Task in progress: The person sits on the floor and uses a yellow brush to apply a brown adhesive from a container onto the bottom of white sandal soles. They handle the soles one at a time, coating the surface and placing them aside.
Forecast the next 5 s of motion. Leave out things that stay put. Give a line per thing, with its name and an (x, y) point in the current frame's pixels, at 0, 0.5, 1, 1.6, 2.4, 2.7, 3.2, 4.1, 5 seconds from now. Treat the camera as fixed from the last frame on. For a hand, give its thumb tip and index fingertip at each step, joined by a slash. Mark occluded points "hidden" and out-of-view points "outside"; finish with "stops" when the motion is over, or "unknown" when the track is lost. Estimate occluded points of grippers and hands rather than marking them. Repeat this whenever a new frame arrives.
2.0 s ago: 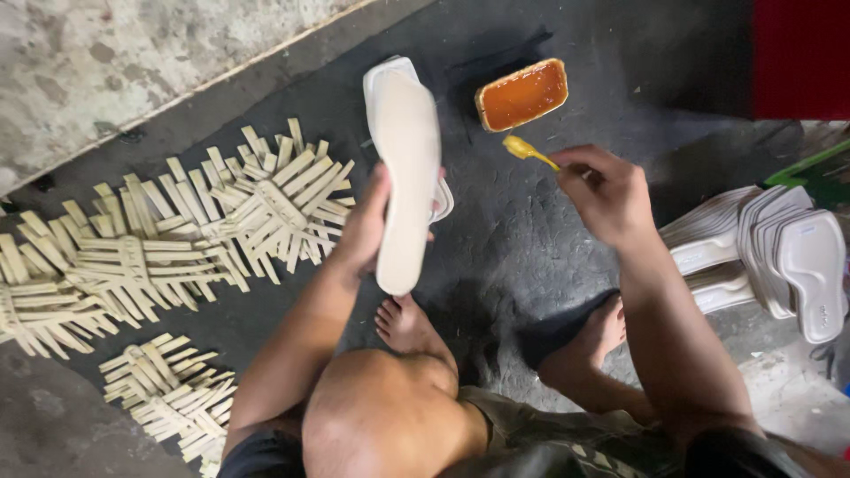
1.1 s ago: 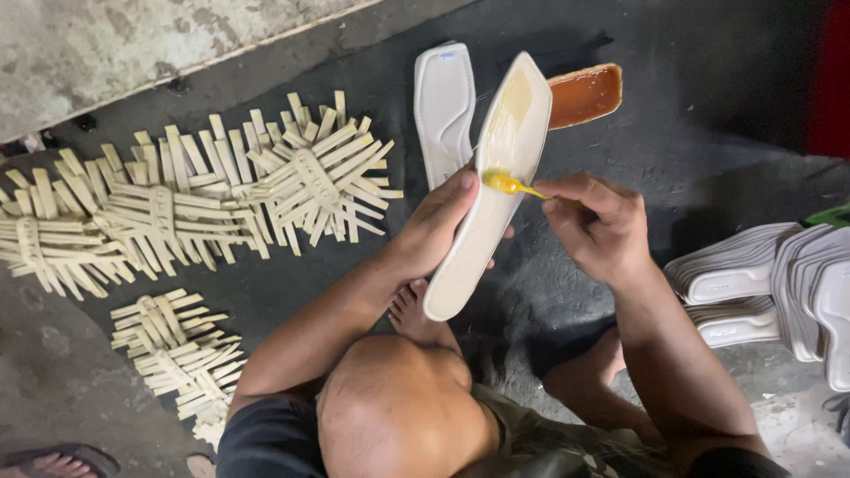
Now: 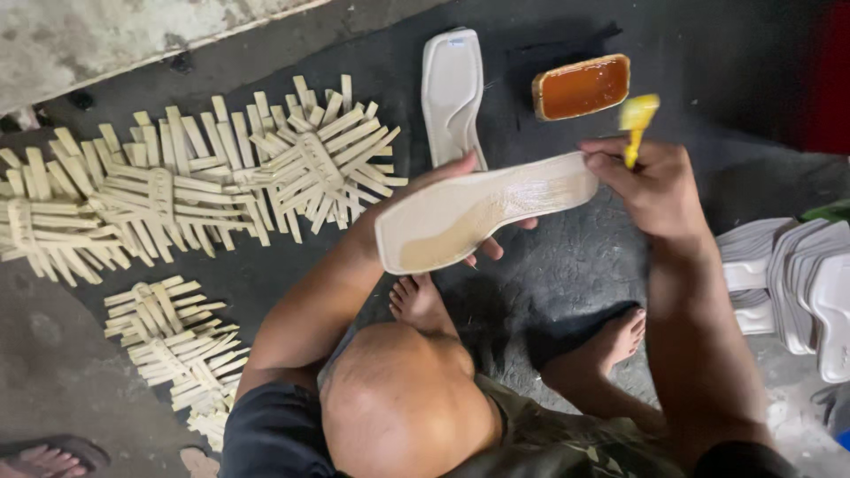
yellow brush: (636, 130) (597, 95) (557, 132) (495, 190) (620, 132) (623, 76) outside (583, 122) (526, 169)
white sandal sole: (485, 206) (472, 168) (514, 184) (488, 155) (441, 189) (408, 77) outside stops
white sandal sole: (454, 100) (454, 100) (454, 100) (454, 100) (454, 100) (454, 100) (452, 117) (481, 140) (506, 157)
left hand: (465, 158)/(527, 193) (447, 142)/(477, 122) (483, 160)/(522, 153) (455, 137)/(499, 126) (434, 135)/(484, 166) (446, 126)/(474, 132) (479, 143)/(437, 89) (454, 127)/(499, 131) (476, 141)/(530, 169)
right hand: (595, 161)/(589, 147) (624, 119)/(617, 102) (572, 164)/(572, 147) (522, 207)/(518, 193) (573, 165)/(581, 145) (555, 128)/(542, 117) outside (602, 149)/(598, 128) (550, 184)/(544, 168)

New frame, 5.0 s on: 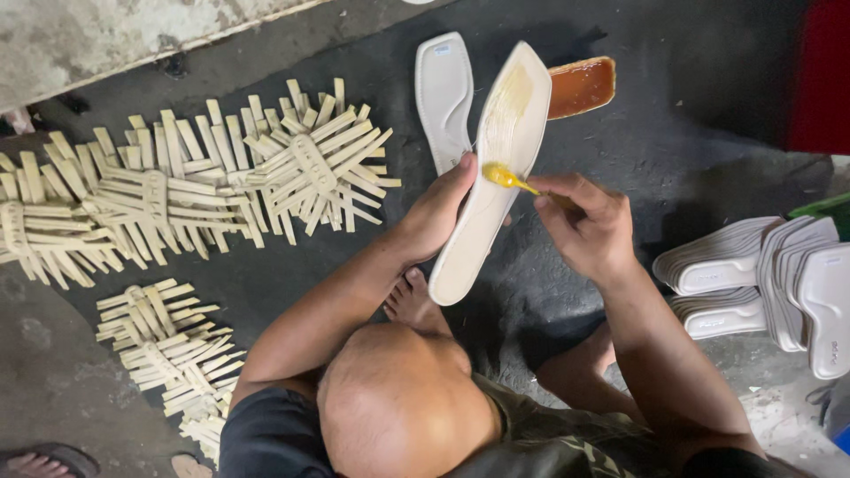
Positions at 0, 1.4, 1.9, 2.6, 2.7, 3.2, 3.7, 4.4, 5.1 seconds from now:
yellow brush: (515, 182) (575, 109) (552, 137) (491, 192) (481, 207) (475, 228) (639, 97) (500, 87) (451, 152)
white sandal sole: (495, 173) (472, 184) (481, 169) (479, 161) (470, 156) (455, 170) (403, 92) outside outside
left hand: (466, 156)/(519, 182) (454, 150)/(494, 164) (450, 147)/(496, 152) (448, 145)/(498, 149) (441, 137)/(492, 138) (434, 130)/(488, 134) (432, 137)/(478, 143) (313, 49)/(271, 3) (386, 107)/(379, 109)
right hand: (539, 197)/(532, 181) (596, 126)/(591, 111) (568, 168)/(566, 152) (516, 206)/(509, 195) (507, 217)/(499, 208) (504, 236)/(495, 225) (561, 143)/(554, 136) (439, 127)/(452, 99) (446, 187)/(462, 150)

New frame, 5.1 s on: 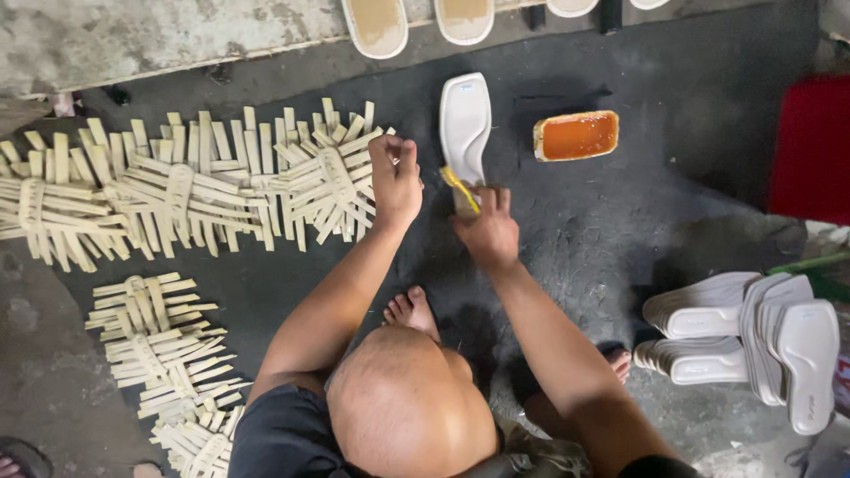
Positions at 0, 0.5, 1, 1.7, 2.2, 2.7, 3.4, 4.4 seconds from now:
yellow brush: (464, 191) (544, 219) (587, 138) (567, 169) (550, 164) (534, 193) (531, 191) (617, 186)
white sandal sole: (465, 139) (480, 163) (460, 189) (498, 199) (506, 207) (505, 200) (507, 187) (428, 139)
white sandal sole: hidden (414, 104) (436, 90) stops
left hand: (412, 143)/(404, 145) (480, 174)/(472, 153) (454, 168)/(486, 177) (484, 179)/(516, 194) (496, 190)/(527, 199) (492, 180)/(526, 199) (487, 172)/(520, 191) (441, 164)/(485, 127)
right hand: (455, 223)/(474, 190) (498, 240)/(498, 230) (600, 163)/(602, 147) (581, 198)/(583, 182) (567, 189)/(566, 173) (560, 209)/(554, 195) (558, 205)/(552, 192) (555, 215)/(555, 201)

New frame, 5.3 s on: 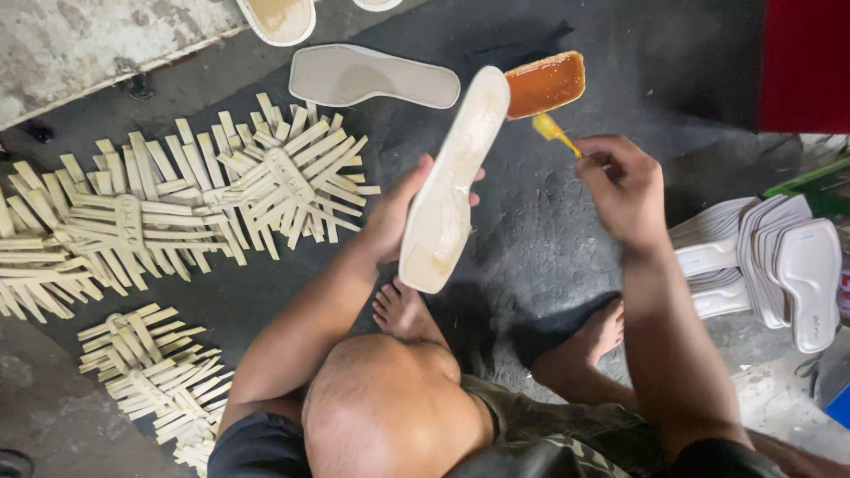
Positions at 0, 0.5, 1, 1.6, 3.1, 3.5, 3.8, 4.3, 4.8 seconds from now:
yellow brush: (560, 137) (518, 140) (462, 218) (453, 265) (551, 132) (426, 90) (466, 173) (560, 90) (539, 131)
white sandal sole: (454, 179) (474, 192) (451, 165) (436, 170) (193, 47) stops
white sandal sole: (375, 77) (375, 77) (375, 77) (375, 77) (375, 77) (364, 77) (380, 108) (429, 192) (435, 187)
left hand: (421, 157)/(472, 159) (447, 174)/(494, 175) (418, 154)/(471, 148) (405, 140)/(463, 142) (222, 87)/(196, 69) (352, 154)/(348, 151) (426, 155)/(367, 127) (413, 164)/(454, 166) (411, 163)/(464, 165)
right hand: (577, 165)/(575, 147) (538, 165)/(539, 151) (494, 228)/(483, 218) (495, 254)/(492, 241) (519, 158)/(532, 143) (443, 107)/(441, 75) (465, 178)/(468, 160) (586, 109)/(584, 91) (558, 158)/(558, 138)

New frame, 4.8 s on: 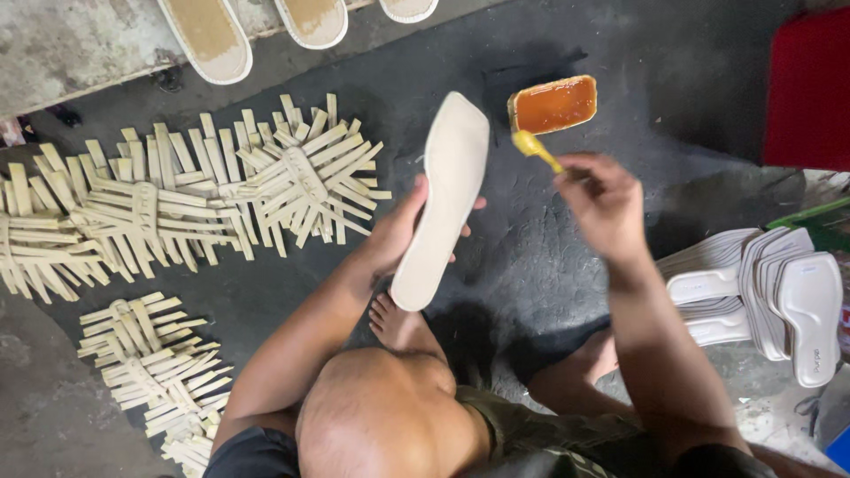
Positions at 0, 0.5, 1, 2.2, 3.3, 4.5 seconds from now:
yellow brush: (542, 153) (500, 161) (477, 206) (561, 120) (501, 161) (617, 156)
white sandal sole: (442, 199) (448, 225) (430, 205) (447, 222) (444, 207) (453, 217)
left hand: (419, 177)/(469, 182) (445, 195)/(492, 211) (430, 177)/(480, 195) (444, 193)/(483, 195) (441, 187)/(481, 182) (415, 191)/(456, 212)
right hand: (559, 179)/(560, 161) (520, 180)/(520, 165) (501, 219)/(493, 205) (573, 147)/(584, 123) (516, 186)/(517, 171) (566, 186)/(578, 163)

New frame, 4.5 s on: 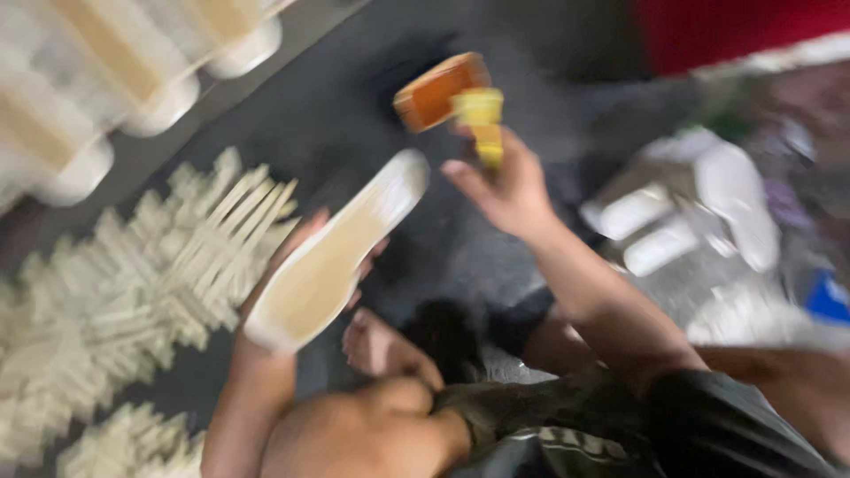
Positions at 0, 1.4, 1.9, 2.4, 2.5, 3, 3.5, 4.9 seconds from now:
yellow brush: (483, 126) (416, 308) (446, 272) (455, 274) (465, 243) (762, 179) (749, 172) (464, 120)
white sandal sole: (335, 252) hidden outside outside outside hidden hidden outside
white sandal sole: (737, 202) (737, 202) hidden hidden hidden (790, 250) (743, 238) (408, 248)
small stack of white sandal soles: hidden hidden hidden hidden hidden (794, 256) (742, 244) (415, 255)
right hand: (448, 171)/(452, 145) (412, 304)/(412, 282) (438, 265)/(432, 256) (452, 268)/(446, 260) (474, 245)/(476, 236) (735, 195)/(760, 197) (711, 239)/(771, 191) (493, 132)/(487, 119)

